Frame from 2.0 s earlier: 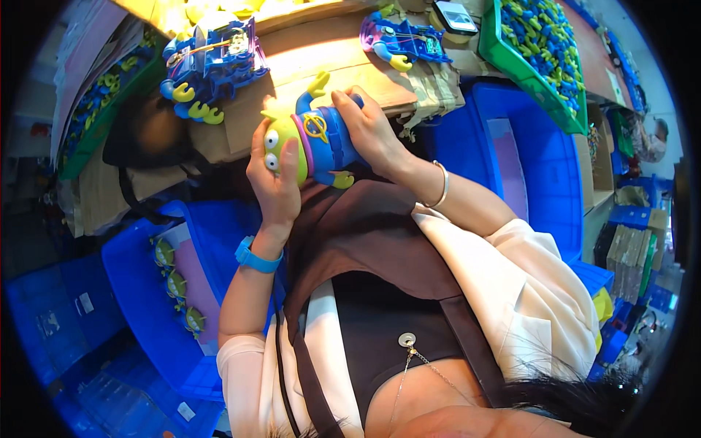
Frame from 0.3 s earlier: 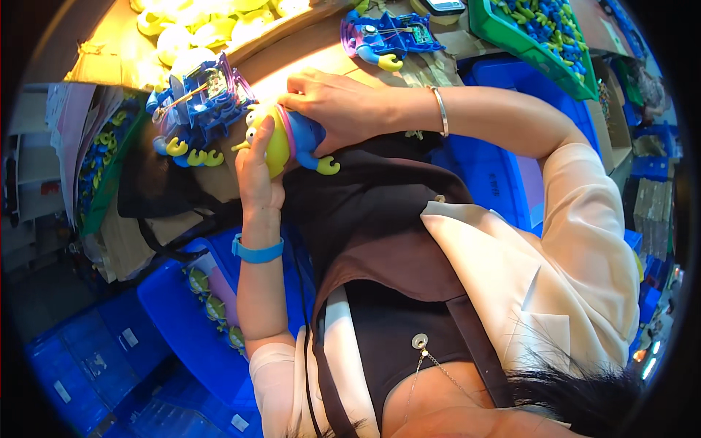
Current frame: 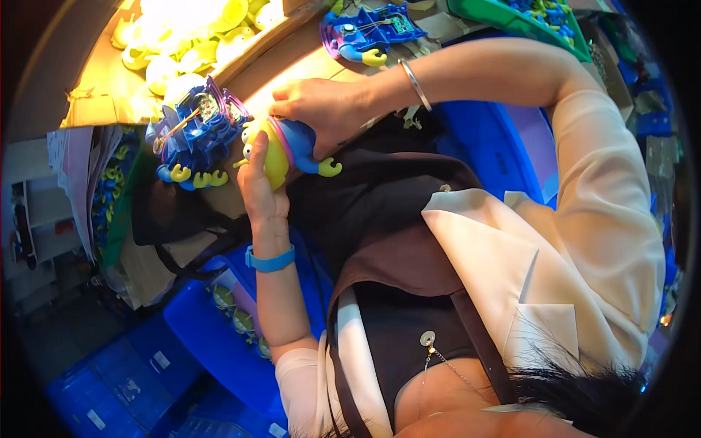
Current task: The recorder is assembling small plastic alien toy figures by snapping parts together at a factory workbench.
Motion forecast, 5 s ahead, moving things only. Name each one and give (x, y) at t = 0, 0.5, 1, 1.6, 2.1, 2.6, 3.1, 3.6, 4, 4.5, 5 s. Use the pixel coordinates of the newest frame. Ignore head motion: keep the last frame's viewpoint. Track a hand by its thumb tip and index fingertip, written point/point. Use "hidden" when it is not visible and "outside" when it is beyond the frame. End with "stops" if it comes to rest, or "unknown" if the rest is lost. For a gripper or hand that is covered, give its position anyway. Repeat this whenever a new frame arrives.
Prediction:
assembled green and blue alien toy: (283, 149) (281, 133) (283, 133) (286, 136) (291, 143) (288, 146) (293, 145) (300, 149) (316, 180) (315, 164) (279, 191)
left hand: (260, 134)/(271, 127) (253, 125)/(271, 125) (238, 128)/(268, 122) (248, 130)/(287, 158) (299, 145)/(267, 131) (311, 144)/(252, 132) (311, 149)/(283, 141) (324, 169)/(274, 145) (351, 195)/(301, 171) (220, 198)/(212, 165) (299, 237)/(273, 211)
right hand: (318, 149)/(284, 117) (324, 136)/(275, 102) (321, 138)/(269, 100) (324, 141)/(280, 101) (333, 145)/(282, 106) (267, 99)/(248, 81) (271, 100)/(246, 83) (328, 105)/(330, 84) (330, 203)/(330, 129) (325, 105)/(314, 126) (302, 132)/(288, 157)

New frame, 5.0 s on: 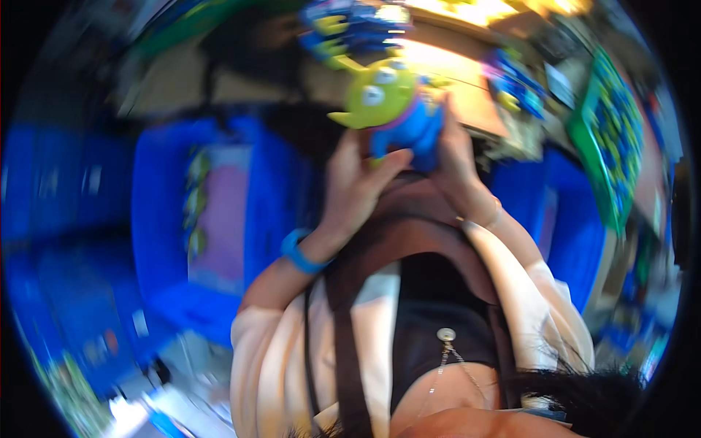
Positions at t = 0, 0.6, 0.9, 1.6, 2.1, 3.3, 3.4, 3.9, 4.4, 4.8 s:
assembled green and blue alien toy: (396, 109) (216, 191) (191, 270) (212, 259) hidden hidden hidden hidden hidden hidden
blue alien body shell with arms: (356, 24) (356, 24) (356, 24) (356, 24) (356, 24) (439, 92) (435, 104) (445, 82) (450, 86) (450, 86)
left hand: (398, 147)/(382, 116) (212, 219)/(200, 202) (179, 269)/(183, 266) (218, 273)/(209, 266) (156, 198)/(149, 197) (414, 101)/(428, 50) (411, 115)/(426, 69) outside outside (474, 62)/(487, 37)
right hand: (449, 93)/(410, 99) (189, 187)/(169, 144) (280, 143)/(252, 111) (400, 152)/(392, 125) (418, 60)/(433, 23) (466, 118)/(464, 81) (461, 128)/(459, 94) (457, 94)/(453, 59) (468, 82)/(475, 61) (497, 26)/(475, 11)

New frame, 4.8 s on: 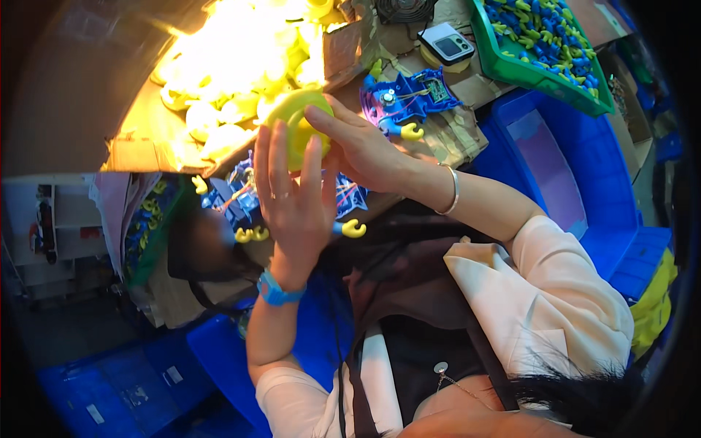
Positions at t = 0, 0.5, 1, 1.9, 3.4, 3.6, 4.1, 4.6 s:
yellow-green three-eyed alien head: (298, 127) (263, 253) (290, 272) (300, 260) (301, 227) stops
left hand: (334, 163)/(314, 140) (295, 269)/(226, 223) (311, 272)/(264, 252) (321, 276)/(268, 246) (311, 235)/(277, 208) (313, 236)/(278, 209) (318, 235)/(281, 213) (321, 236)/(275, 214)
right hand: (315, 107)/(292, 103) (258, 208)/(280, 214) (275, 1)/outside outside (380, 212)/(335, 176) (378, 215)/(331, 180) (378, 217)/(332, 182) (397, 201)/(342, 161)

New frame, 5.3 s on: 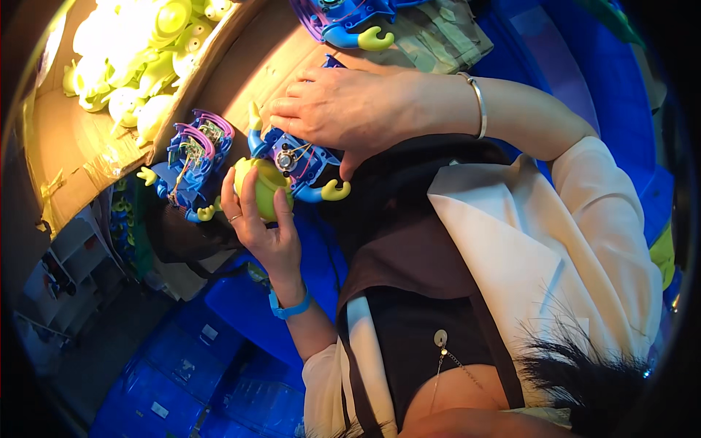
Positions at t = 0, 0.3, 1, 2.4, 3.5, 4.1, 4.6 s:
blue alien body shell with arms: (300, 157) (300, 158) (304, 139) (277, 154) (289, 160) (293, 163) (321, 185)
yellow-green three-eyed alien head: (261, 188) (261, 189) (258, 191) (255, 204) (260, 186) (264, 195) (294, 232)
left hand: (280, 190)/(257, 167) (283, 192)/(239, 172) (283, 191)/(201, 205) (322, 161)/(306, 132) (274, 191)/(251, 175) (306, 180)/(275, 155) (354, 215)/(294, 195)
right hand: (352, 162)/(289, 121) (349, 163)/(292, 126) (365, 103)/(303, 78) (328, 158)/(216, 125) (325, 161)/(248, 137) (329, 172)/(260, 163) (336, 225)/(295, 139)

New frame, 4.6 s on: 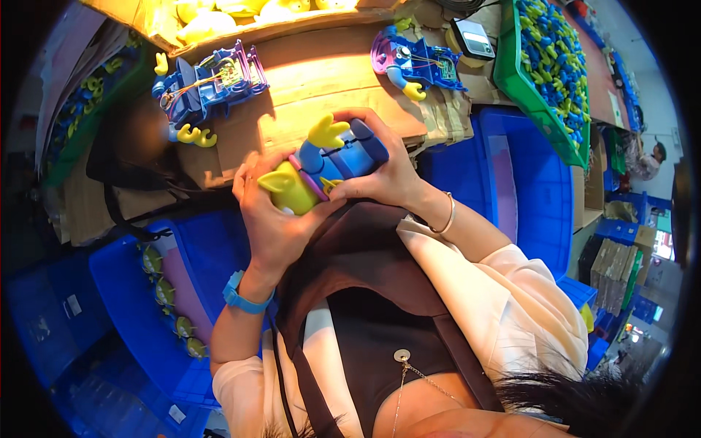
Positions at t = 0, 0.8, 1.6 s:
blue alien body shell with arms: (342, 157) (350, 139) (347, 221)
yellow-green three-eyed alien head: (288, 187) (309, 102) (341, 180)
left hand: (342, 203)/(299, 160) (238, 223)/(209, 177) (364, 220)/(340, 172)
right hand: (329, 201)/(336, 116) (380, 89)/(333, 102) (357, 208)/(313, 115)

